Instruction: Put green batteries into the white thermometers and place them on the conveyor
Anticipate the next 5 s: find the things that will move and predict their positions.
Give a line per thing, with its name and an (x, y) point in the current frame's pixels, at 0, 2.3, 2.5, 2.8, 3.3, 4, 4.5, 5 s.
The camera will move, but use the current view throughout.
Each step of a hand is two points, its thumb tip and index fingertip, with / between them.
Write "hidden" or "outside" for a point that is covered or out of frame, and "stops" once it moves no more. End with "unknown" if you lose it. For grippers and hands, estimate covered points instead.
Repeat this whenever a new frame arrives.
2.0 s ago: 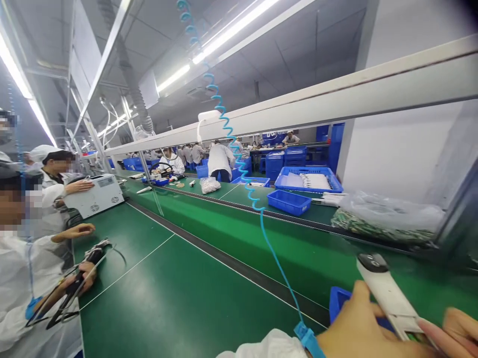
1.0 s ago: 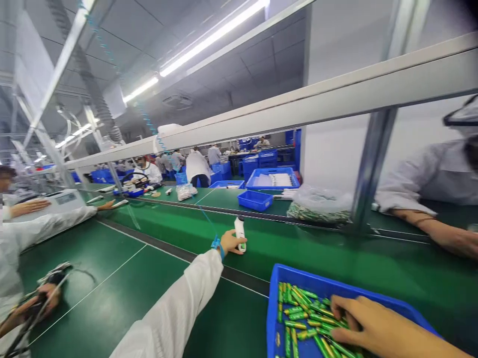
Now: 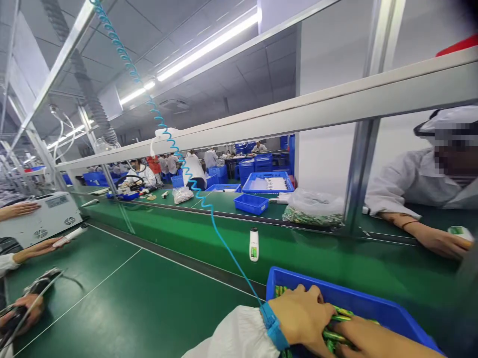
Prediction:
handful of green batteries: hidden hidden hidden (356, 333) (356, 325) (345, 303) (329, 275) (325, 275)

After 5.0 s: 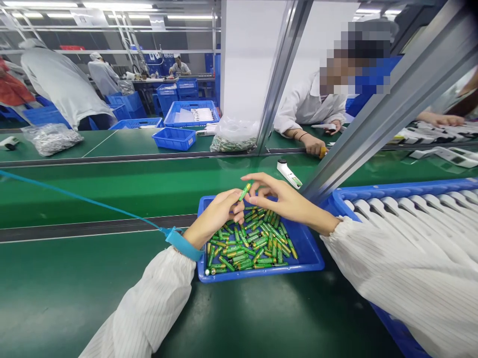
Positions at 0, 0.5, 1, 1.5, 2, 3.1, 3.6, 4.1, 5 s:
left hand: (248, 189)/(247, 202) (253, 191)/(251, 208) (244, 213)/(248, 213) (242, 214)/(250, 210) (243, 190)/(242, 187) (246, 196)/(239, 186) (249, 202)/(246, 195) (259, 207)/(244, 204) (243, 188)/(241, 190)
right hand: (249, 199)/(242, 185) (253, 188)/(254, 197) (251, 205)/(253, 209) (253, 214)/(253, 216) (246, 239)/(242, 229) (245, 198)/(248, 192) (241, 207)/(245, 206) (237, 215)/(248, 214) (247, 193)/(237, 192)

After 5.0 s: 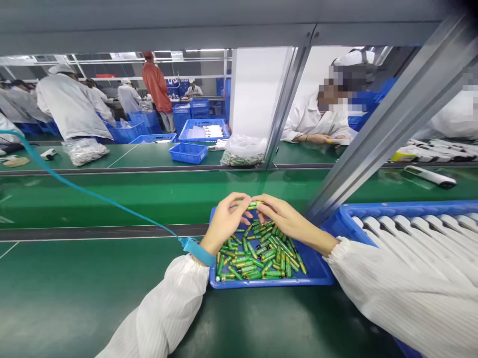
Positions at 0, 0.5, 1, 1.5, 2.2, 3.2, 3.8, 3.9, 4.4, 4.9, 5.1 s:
handful of green batteries: (252, 205) (253, 202) (254, 207) (249, 226) (246, 223) (231, 209) (231, 208) (236, 211) hidden hidden hidden
green battery: hidden hidden hidden hidden hidden hidden hidden hidden (259, 198) (262, 189) (262, 189)
left hand: (253, 199)/(251, 201) (251, 199)/(248, 198) (254, 199)/(250, 201) (255, 209)/(257, 221) (256, 197)/(257, 222) (234, 196)/(233, 199) (234, 192)/(236, 199) (239, 191)/(242, 203) (259, 211)/(258, 227) (260, 242)/(263, 245) (259, 244)/(263, 247)
right hand: (257, 204)/(247, 203) (254, 225)/(255, 225) (263, 255)/(267, 253) (258, 224)/(259, 223) (256, 219)/(254, 211) (266, 227)/(263, 220) (243, 241)/(244, 239) (243, 245)/(245, 246) (256, 201)/(259, 203) (262, 190)/(259, 201) (259, 188)/(255, 194)

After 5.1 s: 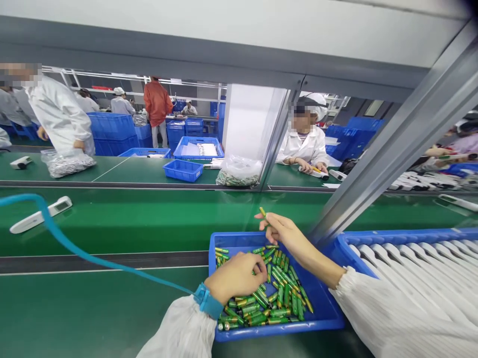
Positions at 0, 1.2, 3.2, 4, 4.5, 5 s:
white thermometer: (41, 215) (41, 215) (127, 219) (292, 236) (281, 234) (273, 232)
pair of green batteries: hidden hidden hidden (275, 239) (267, 246) (265, 245)
left hand: (264, 277)/(267, 281) (266, 290)/(266, 286) (137, 217)/(129, 212) (260, 224)/(243, 200) (283, 265)/(252, 220) (277, 257)/(255, 231)
right hand: (262, 214)/(257, 220) (233, 155)/(234, 158) unknown

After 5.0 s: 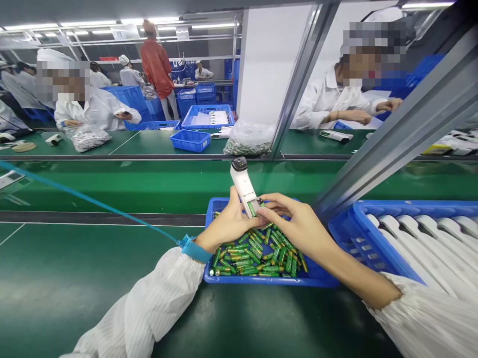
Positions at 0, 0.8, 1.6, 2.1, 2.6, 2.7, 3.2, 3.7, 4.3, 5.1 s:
white thermometer: (244, 187) (250, 195) (231, 184) (214, 164) (188, 174) (190, 175) (208, 175) stops
white thermometer: (9, 179) (9, 179) (9, 179) (9, 179) (9, 179) (9, 179) (9, 179) (9, 179) (9, 179) (86, 188)
pair of green batteries: (253, 207) (254, 218) (242, 200) (219, 176) (217, 178) (216, 179) (213, 182) stops
pair of green batteries: hidden hidden hidden (254, 251) (252, 222) (252, 218) (258, 210) (253, 204) (253, 212) (253, 221)
left hand: (270, 221)/(251, 196) (266, 205)/(257, 195) (261, 203)/(237, 183) (225, 178)/(221, 172) (193, 174)/(189, 171) (194, 174)/(189, 168) (264, 220)/(263, 202) (244, 199)/(247, 192) (259, 219)/(254, 205) (97, 193)/(90, 190)
right hand: (259, 209)/(254, 202) (255, 215)/(258, 210) (255, 221)/(264, 226) (262, 260)/(265, 260) (251, 229)/(260, 233) (250, 226)/(259, 230) (256, 217)/(259, 221) (261, 209)/(262, 209) (249, 225)/(247, 220) (247, 224)/(245, 217)

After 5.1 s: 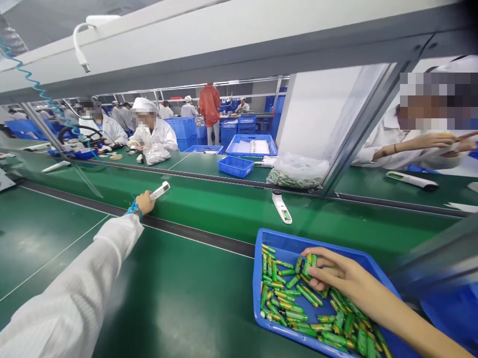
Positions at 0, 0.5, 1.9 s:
white thermometer: (157, 193) (175, 183) (362, 233)
left hand: (158, 198)/(154, 195) (175, 181)/(176, 185) (333, 289)/(316, 238)
right hand: (305, 266)/(297, 256) (306, 260)/(304, 256) (323, 268)/(305, 267)

